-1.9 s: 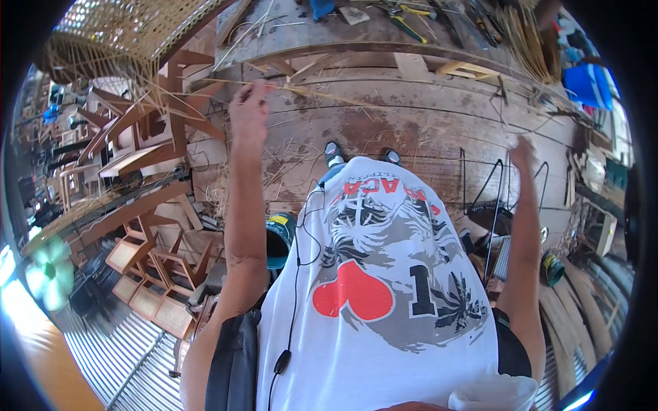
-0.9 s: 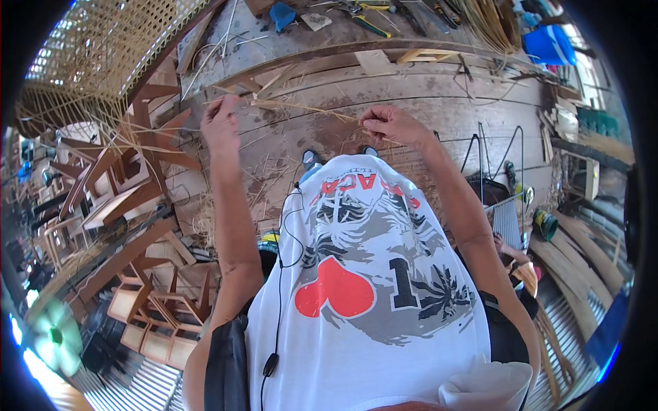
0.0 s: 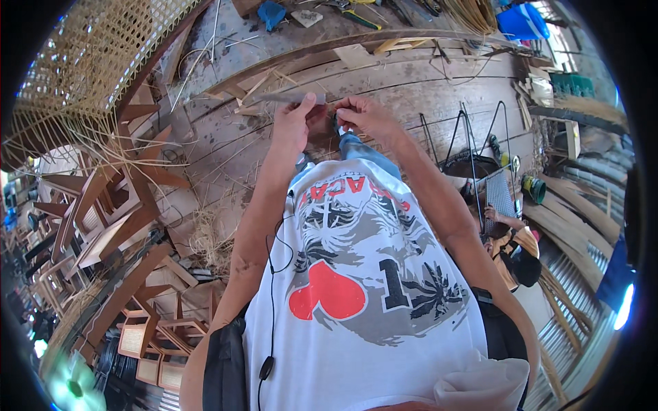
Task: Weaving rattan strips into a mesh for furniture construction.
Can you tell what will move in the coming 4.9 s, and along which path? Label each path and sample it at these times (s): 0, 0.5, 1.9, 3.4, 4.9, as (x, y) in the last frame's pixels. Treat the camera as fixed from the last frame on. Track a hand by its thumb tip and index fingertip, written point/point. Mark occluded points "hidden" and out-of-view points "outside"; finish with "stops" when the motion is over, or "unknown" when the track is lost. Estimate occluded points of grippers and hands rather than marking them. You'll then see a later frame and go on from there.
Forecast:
small steel knife: (291, 98) (291, 96) (265, 110) (258, 126) (159, 256)
long thin rattan strip: (288, 79) (296, 77) (262, 88) (304, 125) (330, 160)
left hand: (290, 97)/(294, 98) (294, 95)/(297, 96) (266, 106)/(267, 106) (259, 123)/(257, 123) (143, 252)/(140, 247)
right hand: (322, 116)/(318, 115) (315, 113)/(314, 114) (284, 117)/(284, 120) (302, 138)/(303, 145) (410, 126)/(416, 124)

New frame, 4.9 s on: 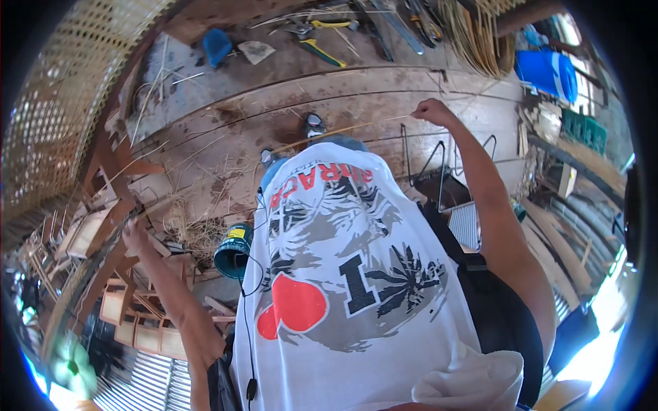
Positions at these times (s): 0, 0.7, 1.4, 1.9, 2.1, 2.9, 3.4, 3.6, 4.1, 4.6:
small steel knife: (135, 213) (239, 179) (271, 72) (236, 88) (311, 97) (300, 123) (190, 203) (210, 184) (314, 109) (189, 216)
long thin rattan strip: (308, 139) (306, 114) (302, 80) (290, 95) (346, 117) (320, 126) (296, 152) (314, 150) (324, 131) (332, 142)
pale piece of sandpaper: (256, 51) (278, 45) (323, 84) (355, 123) (348, 125) (316, 115) (354, 119) (344, 111) (338, 102) (440, 91)
left hand: (120, 206)/(119, 200) (236, 186)/(234, 187) (275, 82)/(271, 84) (256, 77)/(249, 81) (317, 111)/(313, 109) (296, 131)/(293, 139) (182, 202)/(176, 202) (201, 154)/(200, 153) (300, 116)/(296, 124) (180, 218)/(178, 223)
right hand: (392, 120)/(397, 120) (260, 63)/(264, 37) (330, 70)/(304, 78) (343, 118)/(331, 118) (339, 119)/(328, 116) (315, 103)/(301, 115) (353, 101)/(337, 112) (337, 95)/(324, 107) (337, 88)/(323, 98) (437, 80)/(424, 82)

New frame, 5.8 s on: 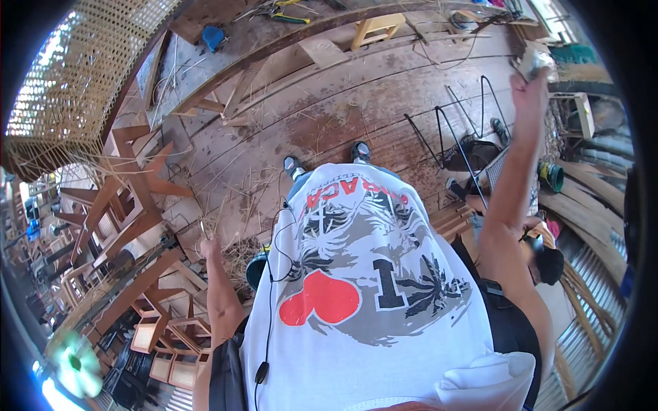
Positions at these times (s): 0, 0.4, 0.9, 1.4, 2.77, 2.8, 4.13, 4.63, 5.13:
small steel knife: (204, 231) (260, 105) (304, 113) hidden hidden hidden (223, 135) (261, 153) (206, 268)
long thin rattan strip: (339, 132) (301, 133) (341, 100) hidden (326, 133) (328, 132) (324, 115) (310, 127) (301, 119)
pale piece of sandpaper: (534, 62) (380, 97) (320, 112) (488, 69) (324, 137) (326, 133) (323, 106) (352, 103) (318, 58)
left hand: (196, 230)/(195, 236) (254, 124)/(260, 121) (300, 127)/(295, 136) (205, 217)/(202, 217) (304, 126)/(298, 120) (306, 116)/(300, 111) (211, 145)/(221, 144) (250, 161)/(247, 165) (194, 278)/(191, 281)
right hand: (520, 69)/(506, 67) (360, 89)/(354, 95) (306, 107)/(298, 113) (479, 76)/(462, 66) (302, 124)/(301, 128) (304, 120)/(301, 125) (314, 90)/(312, 103) (343, 94)/(331, 101) (486, 100)/(473, 104)

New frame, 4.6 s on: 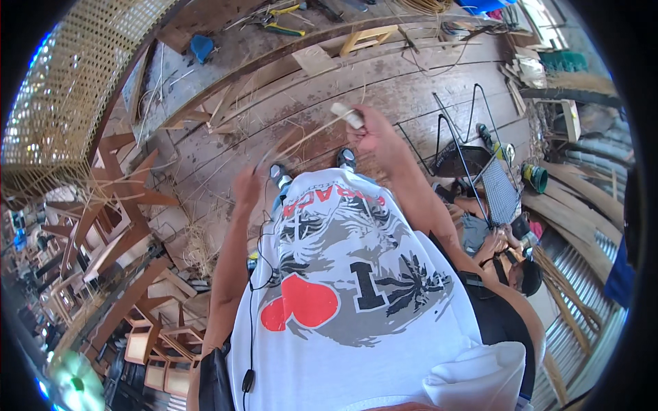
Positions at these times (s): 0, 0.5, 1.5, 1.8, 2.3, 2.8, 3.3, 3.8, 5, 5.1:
small steel knife: (254, 164) (200, 280) (200, 141) (181, 174) (180, 170) (236, 117) (236, 108) (199, 134) (229, 56) (222, 42)
long thin rattan strip: (303, 139) (295, 131) (277, 114) (283, 113) (291, 83) (286, 109) (286, 111) (288, 104) (344, 63) (305, 39)
pale piece of sandpaper: (347, 115) (311, 79) (251, 28) stops
left hand: (244, 173)/(240, 177) (189, 292)/(186, 294) (195, 149)/(201, 146) (177, 179)/(181, 175) (179, 177)/(179, 178) (247, 123)/(239, 124) (248, 117)/(240, 116) (211, 139)/(204, 142) (208, 71)/(209, 73) (200, 57)/(199, 58)
right hand: (335, 107)/(324, 114) (468, 109)/(455, 112) (329, 114)/(328, 111) (395, 72)/(395, 77) (419, 44)/(414, 41) (295, 102)/(290, 90) (290, 127)/(291, 132) (345, 86)/(343, 77) (393, 82)/(392, 79) (334, 41)/(333, 37)

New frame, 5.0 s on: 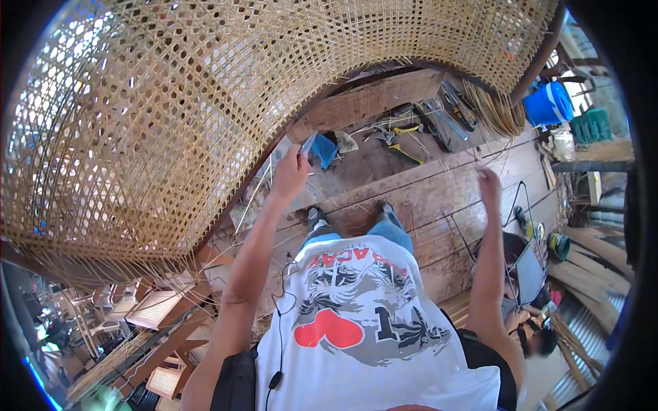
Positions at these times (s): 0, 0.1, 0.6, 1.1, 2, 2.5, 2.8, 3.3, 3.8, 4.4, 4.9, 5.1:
small steel knife: (307, 145) (302, 129) (289, 101) (291, 91) (264, 104) (286, 88) (289, 88) hidden hidden (256, 116) hidden hidden
long thin rattan strip: (411, 161) (380, 136) (315, 84) (308, 82) (288, 84) (297, 81) (300, 76) (298, 79) (290, 84) (274, 99) (294, 80) (298, 77)
left hand: (287, 157)/(287, 158) (280, 142)/(278, 141) (269, 109)/(263, 111) (269, 104)/(265, 105) (253, 104)/(236, 113) (265, 102)/(258, 105) (264, 103)/(261, 106) (263, 102)/(258, 103) (263, 95)/(253, 101) (244, 114)/(232, 125) (257, 105)/(251, 108) (258, 104)/(254, 107)
right hand: (450, 174)/(449, 170) (403, 136)/(402, 131) (305, 87)/(305, 86) (301, 86)/(301, 84) (282, 88)/(282, 80) (291, 86)/(290, 82) (291, 80)/(292, 78) (286, 85)/(286, 82) (278, 93)/(279, 88) (267, 108)/(264, 102) (287, 83)/(287, 82) (291, 81)/(291, 79)

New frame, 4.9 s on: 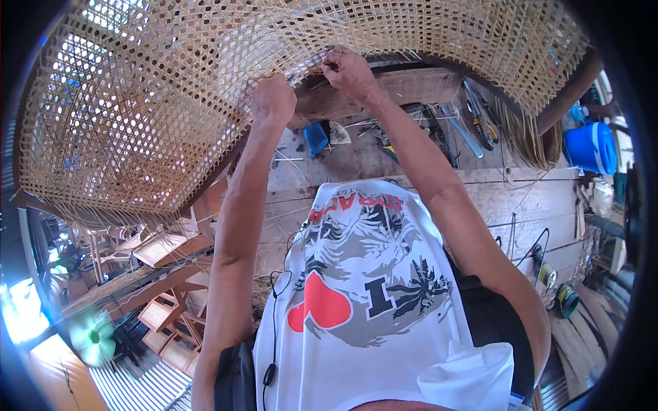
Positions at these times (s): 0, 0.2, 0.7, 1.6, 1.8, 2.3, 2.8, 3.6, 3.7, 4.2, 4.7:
small steel knife: hidden hidden hidden (260, 88) (284, 77) hidden hidden (267, 79) (274, 77) hidden hidden
long thin rattan strip: (314, 68) (317, 65) (304, 69) (289, 72) (308, 65) (302, 60) (291, 68) (290, 68) (293, 67) (292, 63) (351, 82)
left hand: (268, 89)/(263, 90) (269, 89)/(266, 90) (270, 85)/(267, 84) (240, 92)/(235, 100) (260, 84)/(256, 90) (261, 85)/(260, 86) (260, 77)/(250, 90) (243, 86)/(237, 93) (251, 83)/(245, 89) (254, 86)/(251, 84) (211, 91)/(203, 100)
right hand: (306, 70)/(307, 68) (309, 68)/(311, 66) (293, 75)/(293, 67) (291, 78)/(288, 74) (304, 68)/(304, 64) (296, 66)/(299, 61) (280, 77)/(282, 69) (285, 72)/(283, 67) (287, 71)/(285, 66) (284, 68)/(281, 64) (278, 78)/(278, 68)

